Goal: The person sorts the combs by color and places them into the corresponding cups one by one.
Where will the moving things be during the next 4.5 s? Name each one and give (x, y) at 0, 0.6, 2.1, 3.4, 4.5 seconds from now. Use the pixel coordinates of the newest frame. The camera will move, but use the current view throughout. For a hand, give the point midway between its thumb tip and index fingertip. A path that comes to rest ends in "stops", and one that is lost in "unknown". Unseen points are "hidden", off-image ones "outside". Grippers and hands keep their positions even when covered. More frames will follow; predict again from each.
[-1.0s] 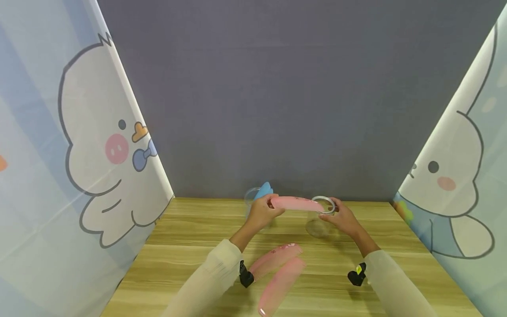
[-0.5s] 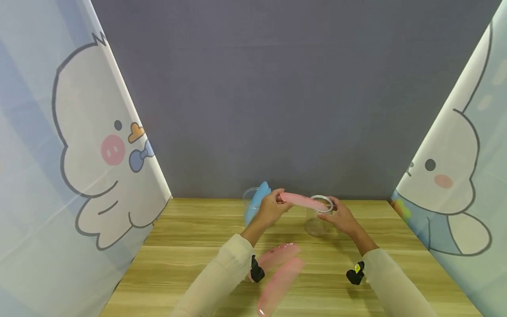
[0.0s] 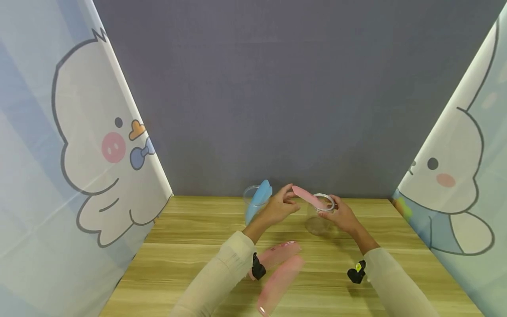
pink comb: (310, 197) (319, 210) stops
pink comb: (274, 257) (274, 257) (275, 256) (275, 258) (273, 245)
left hand: (298, 195) (297, 212) (256, 281) (251, 279) (257, 257)

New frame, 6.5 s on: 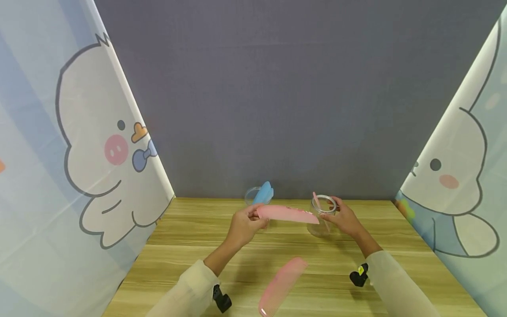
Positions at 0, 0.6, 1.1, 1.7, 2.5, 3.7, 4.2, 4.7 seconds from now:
pink comb: (286, 213) (296, 197) (304, 195) (311, 192) (321, 208) stops
left hand: (267, 215) (280, 197) (289, 192) (300, 185) (296, 202) (271, 302) (270, 314) (260, 305)

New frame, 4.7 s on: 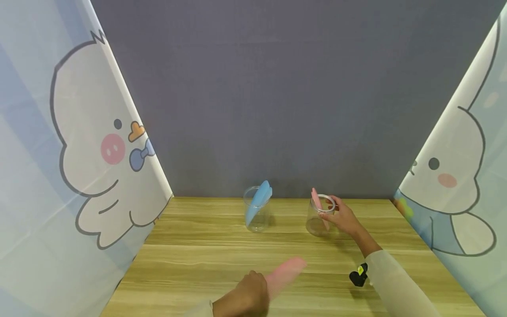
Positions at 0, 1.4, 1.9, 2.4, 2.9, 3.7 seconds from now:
pink comb: (280, 278) (282, 228) (281, 208) (289, 196) (301, 195) (318, 194)
left hand: (258, 305) (266, 228) (264, 209) (271, 198) (284, 189) (316, 180)

